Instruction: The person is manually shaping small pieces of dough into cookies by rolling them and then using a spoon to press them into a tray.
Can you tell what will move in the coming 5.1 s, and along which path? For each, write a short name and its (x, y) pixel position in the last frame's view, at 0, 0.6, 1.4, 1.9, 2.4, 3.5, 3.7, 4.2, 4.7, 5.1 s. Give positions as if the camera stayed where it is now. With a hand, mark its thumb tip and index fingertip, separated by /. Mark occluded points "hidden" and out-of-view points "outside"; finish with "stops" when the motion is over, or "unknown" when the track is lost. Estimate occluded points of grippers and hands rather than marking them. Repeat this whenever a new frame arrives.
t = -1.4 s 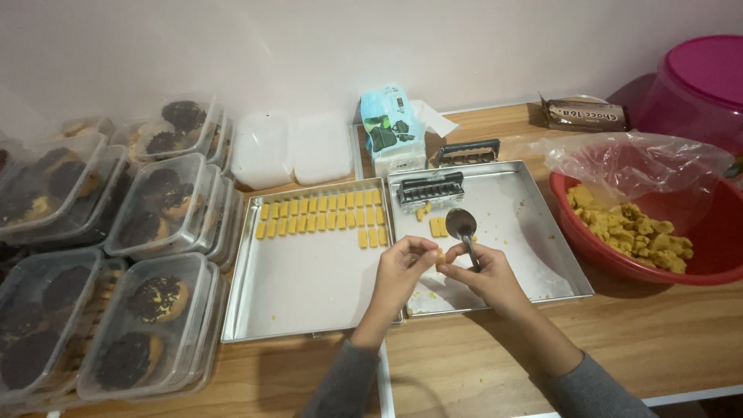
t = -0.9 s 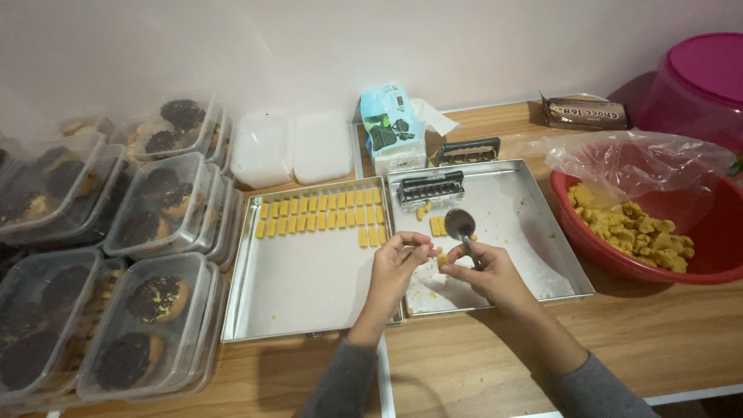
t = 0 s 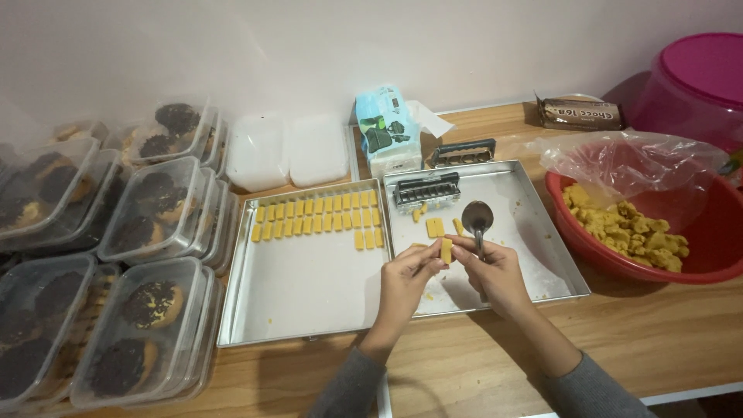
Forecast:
metal spoon: (478, 236) (475, 240) (467, 256) (464, 259) (478, 244) (475, 240) stops
rectangular yellow dough piece: (446, 251) (443, 250) (438, 243) (433, 242) (382, 225) (348, 241) stops
left hand: (444, 262)/(440, 238) (437, 255)/(436, 236) (435, 254)/(433, 234) (429, 248)/(426, 229) (383, 238)/(372, 221) (341, 247)/(344, 237) (347, 254)/(345, 238) (350, 251)/(348, 231) stops
right hand: (453, 249)/(450, 238) (449, 253)/(448, 238) (441, 262)/(440, 265) (442, 266)/(438, 259) (455, 255)/(449, 248) (456, 255)/(449, 251) (456, 253)/(449, 251) (456, 255)/(450, 245) stops

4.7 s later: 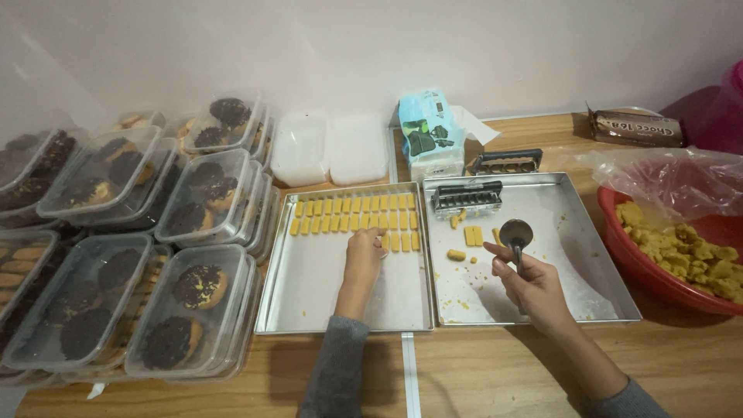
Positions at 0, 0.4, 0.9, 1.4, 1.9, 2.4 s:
metal spoon: (517, 250) (520, 250) (561, 240) (512, 282) (505, 293) (499, 291)
left hand: (382, 251)/(383, 232) (383, 252)/(384, 233) (392, 251)/(394, 233) (455, 275)/(457, 270) (497, 336)/(478, 313) (495, 324)/(471, 324)
right hand: (495, 265)/(488, 254) (497, 263)/(491, 254) (563, 233)/(535, 235) (503, 278)/(487, 268) (487, 325)/(492, 280) (492, 314)/(487, 281)

